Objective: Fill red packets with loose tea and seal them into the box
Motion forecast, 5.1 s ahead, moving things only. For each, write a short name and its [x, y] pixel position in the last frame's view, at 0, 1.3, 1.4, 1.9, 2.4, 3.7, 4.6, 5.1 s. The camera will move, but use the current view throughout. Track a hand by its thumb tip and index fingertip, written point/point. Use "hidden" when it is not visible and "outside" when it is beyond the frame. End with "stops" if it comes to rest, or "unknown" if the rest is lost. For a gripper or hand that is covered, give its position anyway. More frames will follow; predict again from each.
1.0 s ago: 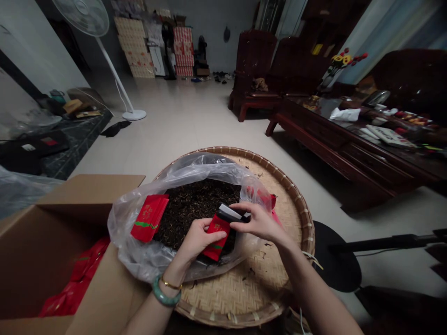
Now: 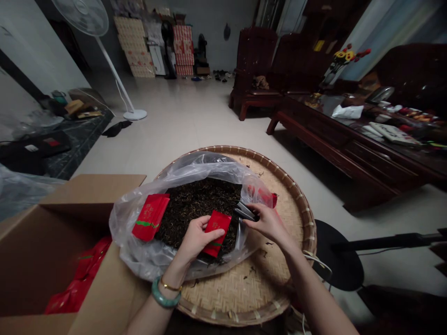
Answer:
black handheld heat sealer: [249, 214] [248, 215] [248, 218] [241, 217] [247, 211] [256, 220] stops
right hand: [244, 219]/[243, 206] [238, 218]/[238, 208] [242, 222]/[243, 206] [237, 224]/[233, 212] [240, 216]/[238, 204] [197, 228]/[196, 208] [215, 222]/[213, 219] unknown

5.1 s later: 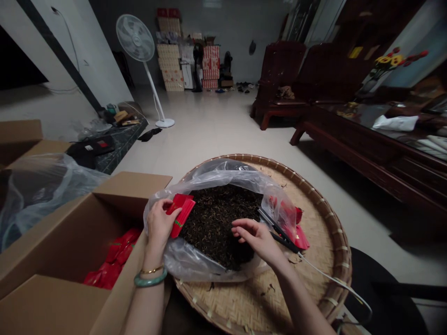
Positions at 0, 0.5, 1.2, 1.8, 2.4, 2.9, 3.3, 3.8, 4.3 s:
red packet with green stripe: [180, 216] [180, 216] [181, 214] [225, 243] [225, 240] [229, 231] [228, 241] [228, 231] [215, 225]
left hand: [178, 206]/[173, 203] [176, 208]/[173, 201] [178, 206]/[179, 204] [227, 226]/[222, 224] [228, 232]/[227, 229] [225, 229]/[228, 221] [218, 226]/[226, 223] [217, 229]/[216, 215] [215, 231]/[215, 216]

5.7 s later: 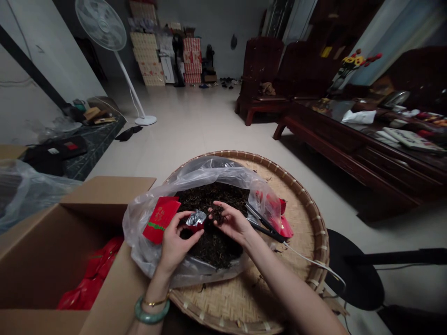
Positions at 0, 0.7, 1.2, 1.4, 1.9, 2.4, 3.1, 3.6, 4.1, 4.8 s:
red packet with green stripe: [195, 222] [211, 219] [214, 221] [213, 221] [210, 222] [211, 222] [215, 222] [210, 224] [212, 226] [214, 232]
left hand: [201, 228]/[193, 215] [214, 227]/[208, 214] [221, 226]/[214, 212] [220, 226]/[213, 212] [219, 226]/[210, 212] [216, 226]/[210, 214] [216, 228]/[210, 213] [215, 226]/[211, 210] [215, 225]/[213, 206] [216, 221]/[217, 220]
right hand: [221, 213]/[215, 204] [240, 192]/[236, 192] unknown

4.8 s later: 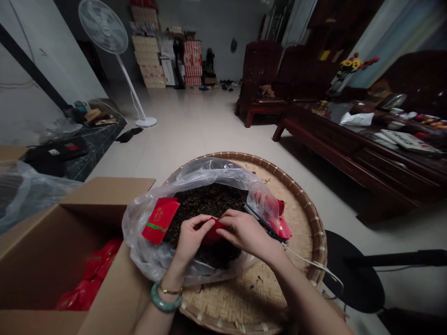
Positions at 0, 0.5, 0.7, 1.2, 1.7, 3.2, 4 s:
black handheld heat sealer: [263, 224] [263, 224] [263, 224] [263, 224] [263, 224] [248, 232] [247, 218]
red packet with green stripe: [212, 233] [215, 236] [213, 236] [217, 234] [221, 240] [226, 245] [227, 243]
left hand: [214, 222]/[215, 220] [216, 218]/[217, 219] [214, 218]/[214, 219] [217, 221]/[216, 214] [225, 227]/[226, 230] [240, 252]/[239, 242] [237, 250]/[233, 245]
right hand: [219, 231]/[218, 232] [223, 234]/[226, 237] [226, 221]/[228, 227] [222, 217]/[222, 220] [218, 219]/[220, 223] [241, 247]/[231, 225] [237, 223]/[232, 215]

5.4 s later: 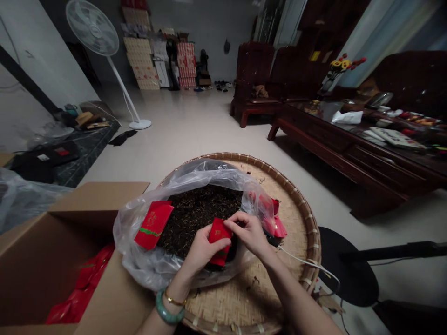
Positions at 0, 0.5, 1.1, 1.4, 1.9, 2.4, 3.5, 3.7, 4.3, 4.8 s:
red packet with green stripe: [219, 242] [217, 239] [77, 262] hidden hidden hidden hidden hidden hidden hidden
red packet with green stripe: [153, 225] [153, 225] [151, 222] [159, 219] [201, 223] [210, 235] [210, 231] [209, 234] [212, 233] [203, 229]
left hand: [230, 238]/[227, 230] [210, 219]/[218, 219] [168, 214]/[169, 205] [163, 213]/[162, 211] [197, 225]/[200, 224] [207, 227]/[204, 218] [201, 226]/[207, 221] [202, 228]/[209, 223] [211, 242]/[213, 221] [202, 234]/[205, 215]
right hand: [226, 221]/[226, 225] [218, 236]/[223, 234] [207, 213]/[201, 211] [221, 217]/[216, 217] [213, 219]/[209, 210] [220, 224]/[213, 210] [214, 233]/[207, 230] [215, 235]/[205, 234] [213, 231]/[203, 235] [217, 219]/[205, 220]

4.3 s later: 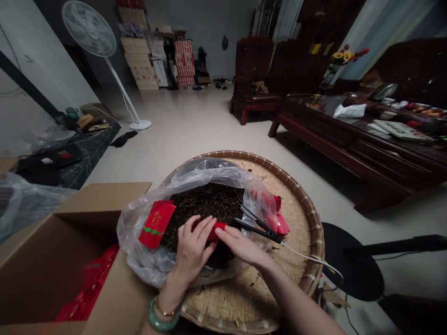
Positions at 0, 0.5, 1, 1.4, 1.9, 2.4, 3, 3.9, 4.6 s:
red packet with green stripe: [214, 232] [204, 228] [191, 223] [189, 223] [194, 225] [190, 230] [191, 224] stops
left hand: [213, 240]/[215, 220] [204, 232]/[206, 214] [194, 228]/[186, 208] [192, 228]/[185, 209] [192, 231]/[192, 215] [182, 226]/[189, 224] [189, 223]/[194, 216] [196, 222]/[200, 212] [195, 222]/[198, 211]
right hand: [214, 229]/[204, 234] [218, 217]/[206, 219] [205, 223]/[201, 206] [204, 237]/[201, 218] [203, 229]/[203, 218] [207, 226]/[203, 220] [212, 212]/[208, 203] [202, 209]/[195, 203] [209, 217]/[193, 212]

